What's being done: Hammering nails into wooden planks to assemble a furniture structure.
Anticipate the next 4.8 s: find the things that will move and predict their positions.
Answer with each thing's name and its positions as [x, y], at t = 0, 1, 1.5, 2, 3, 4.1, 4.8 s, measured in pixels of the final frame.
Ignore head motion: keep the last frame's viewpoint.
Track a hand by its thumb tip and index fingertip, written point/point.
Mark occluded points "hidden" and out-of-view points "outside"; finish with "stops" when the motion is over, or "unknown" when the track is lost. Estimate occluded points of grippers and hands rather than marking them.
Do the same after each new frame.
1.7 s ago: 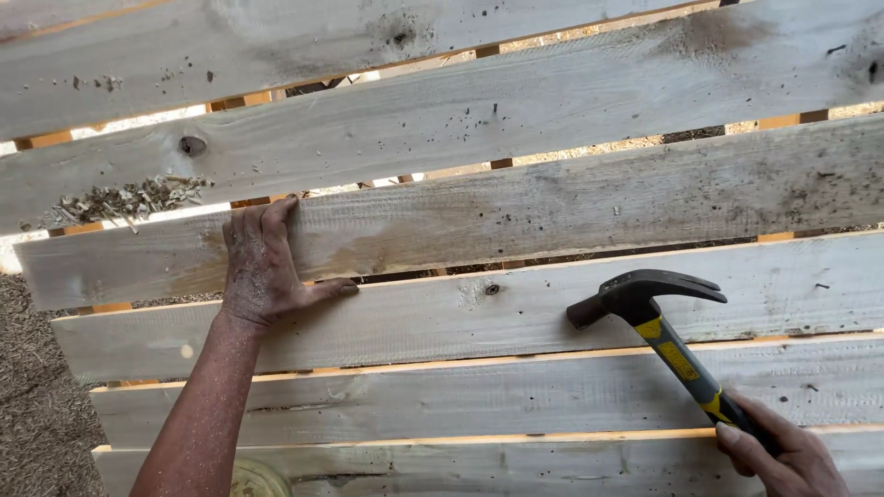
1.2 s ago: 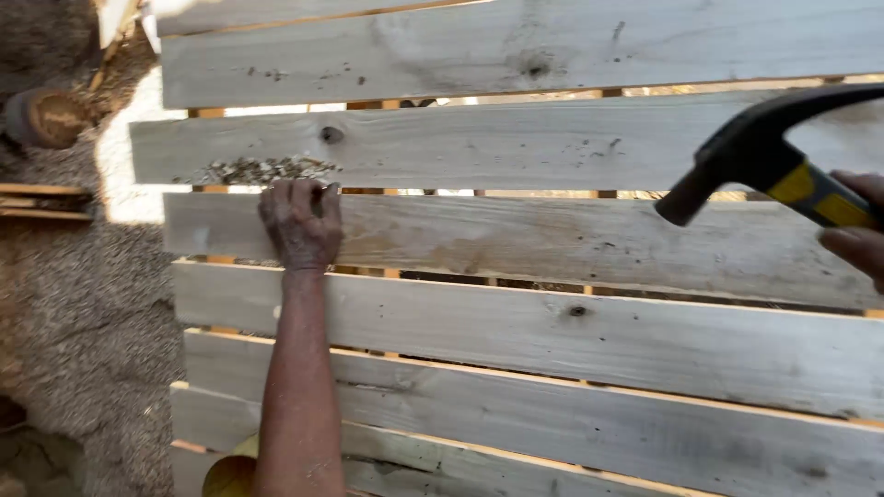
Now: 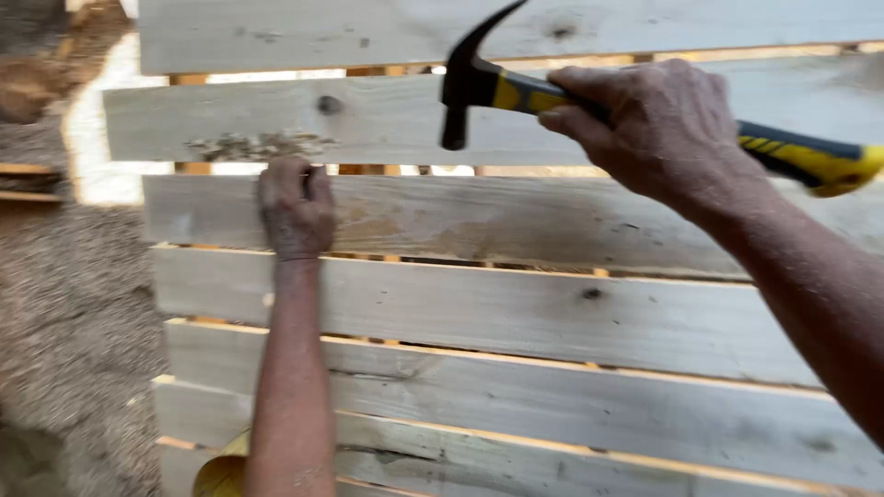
claw hammer with yellow and gray handle: [573, 105] hidden hidden [702, 337] [750, 342] [779, 295] [735, 302]
left hand: [311, 165]/[302, 172] [449, 273]/[390, 180] [445, 260]/[384, 163] [439, 259]/[385, 161] [441, 265]/[389, 172] [442, 248]/[389, 159] [449, 248]/[391, 157]

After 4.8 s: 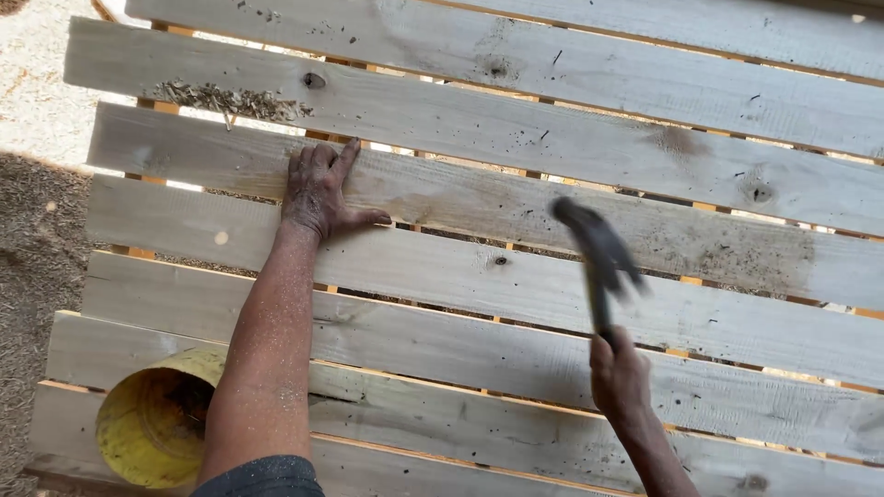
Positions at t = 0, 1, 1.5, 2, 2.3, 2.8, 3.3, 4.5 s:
claw hammer with yellow and gray handle: [599, 293] [573, 253] [620, 252] [656, 152] [646, 149] [738, 107] [631, 223] [586, 246]
left hand: [388, 230]/[354, 142] [387, 230]/[353, 141] [394, 156]/[368, 52] [390, 177]/[379, 82] [391, 175]/[377, 80] [389, 156]/[370, 61] [397, 164]/[372, 77] [392, 157]/[368, 71]
right hand: [613, 345]/[610, 339] [579, 309]/[584, 325] [637, 317]/[637, 306] [684, 164]/[690, 165] [671, 152]/[677, 150] [714, 163]/[729, 139] [646, 263]/[638, 264] [599, 270]/[617, 241]

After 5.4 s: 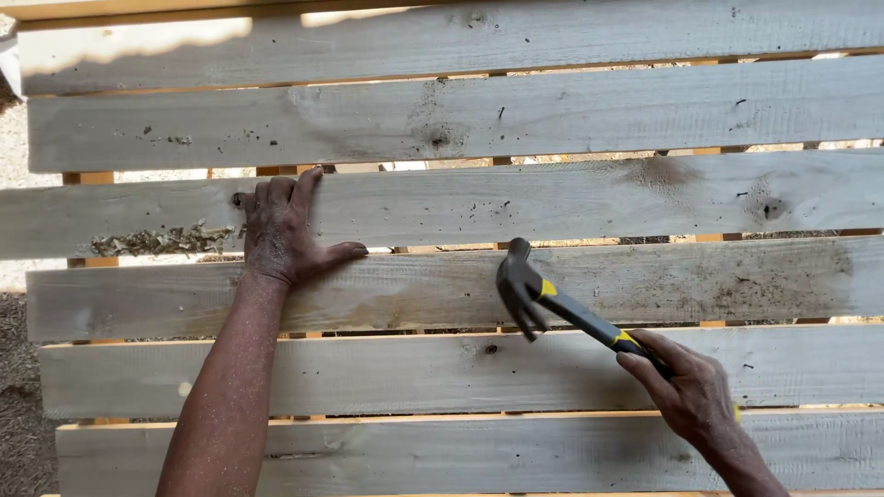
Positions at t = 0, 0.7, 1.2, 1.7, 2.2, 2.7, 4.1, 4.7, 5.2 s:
claw hammer with yellow and gray handle: [591, 323] [702, 334] [610, 278] [580, 247] [627, 43] [610, 9] [742, 227] [553, 155] [649, 445]
left hand: [364, 258]/[319, 173] [364, 258]/[314, 171] [361, 257]/[305, 168] [333, 187]/[265, 102] [326, 177]/[282, 82] [334, 169]/[284, 70] [342, 169]/[285, 78] [333, 164]/[271, 84] [491, 493]/[467, 458]
right hand: [620, 366]/[631, 334] [656, 363]/[624, 346] [649, 337]/[618, 326] [604, 294]/[602, 290] [626, 54]/[647, 30] [602, 24]/outside [630, 271]/[623, 274] [568, 237]/[589, 242] outside

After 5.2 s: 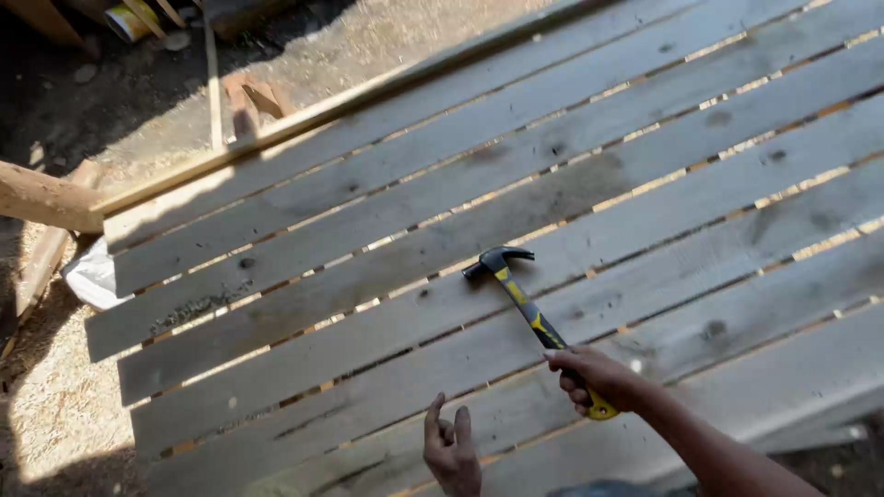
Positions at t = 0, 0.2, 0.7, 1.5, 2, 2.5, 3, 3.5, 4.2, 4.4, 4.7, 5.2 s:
claw hammer with yellow and gray handle: [533, 316] [595, 402] outside [844, 438] [755, 444] [847, 336] [725, 293] [699, 278] [637, 241] [723, 212] [660, 259] [744, 123]
left hand: [462, 412]/[441, 399] [513, 495]/[502, 483] [542, 411]/[520, 381] [545, 401]/[525, 374] [547, 397]/[522, 369] [562, 352]/[526, 330] stops
right hand: [547, 352]/[559, 368] [623, 455]/[627, 466] outside outside/[830, 496] outside [862, 417]/[805, 394] [783, 334]/[764, 346] [755, 315]/[767, 335] [690, 280]/[700, 296] [754, 268]/[732, 277] [708, 298]/[721, 311] [750, 207]/[711, 217]

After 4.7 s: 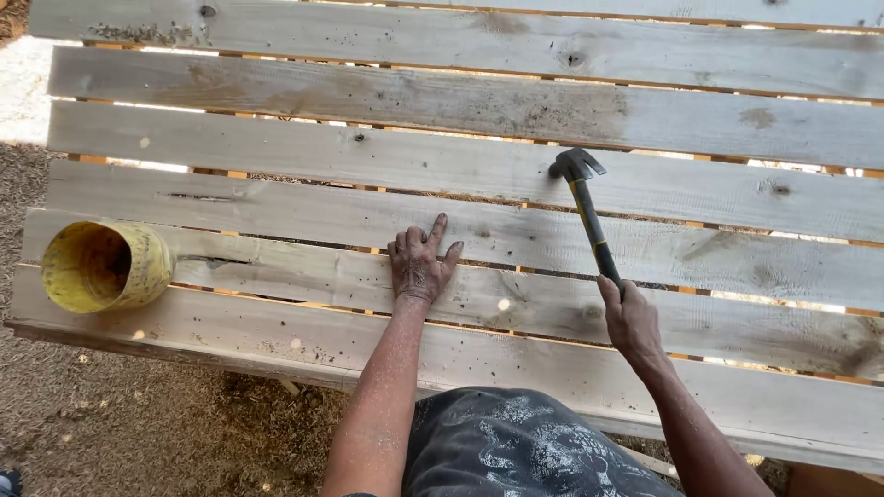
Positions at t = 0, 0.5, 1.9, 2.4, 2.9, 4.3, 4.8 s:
claw hammer with yellow and gray handle: [593, 228] [717, 110] [587, 92] [617, 48] outside [629, 184] [606, 279]
left hand: [458, 247]/[442, 215] [458, 251]/[441, 221] [458, 250]/[442, 221] [457, 249]/[442, 221] [457, 248]/[443, 221] [458, 245]/[447, 223] [359, 447]/[358, 425]
right hand: [603, 280]/[610, 300] [659, 195]/[633, 195] [597, 143]/[605, 169] [615, 123]/[607, 140] [646, 52]/[623, 86] [635, 203]/[612, 229] [615, 317]/[588, 335]

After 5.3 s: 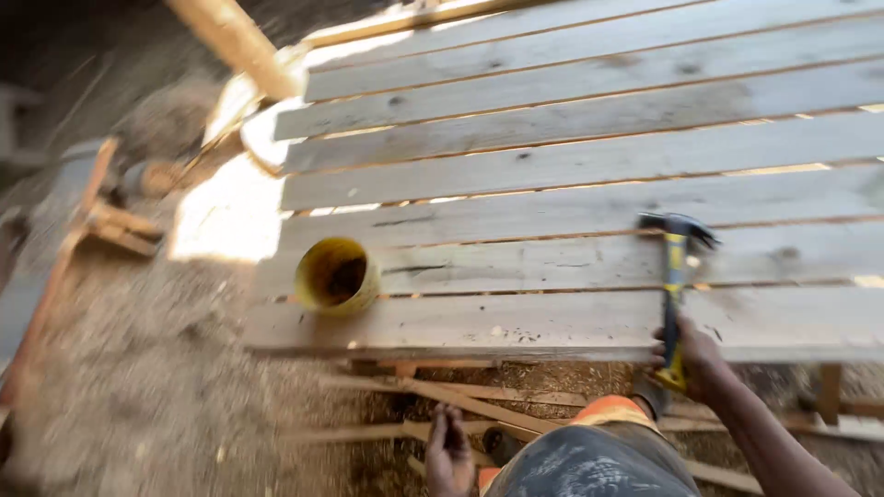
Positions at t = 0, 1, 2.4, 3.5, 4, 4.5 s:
claw hammer with yellow and gray handle: [674, 293] [639, 323] [639, 323] [571, 367] [503, 356] [422, 342]
left hand: [432, 417]/[438, 403] [415, 399]/[421, 394] [245, 341]/[250, 336] [347, 327]/[351, 329] [364, 304]/[367, 304] [374, 311]/[374, 306]
right hand: [683, 314]/[660, 337] [441, 411]/[448, 402] [405, 248]/[414, 259] [527, 386]/[534, 383] [449, 384]/[455, 387] [389, 354]/[408, 350]

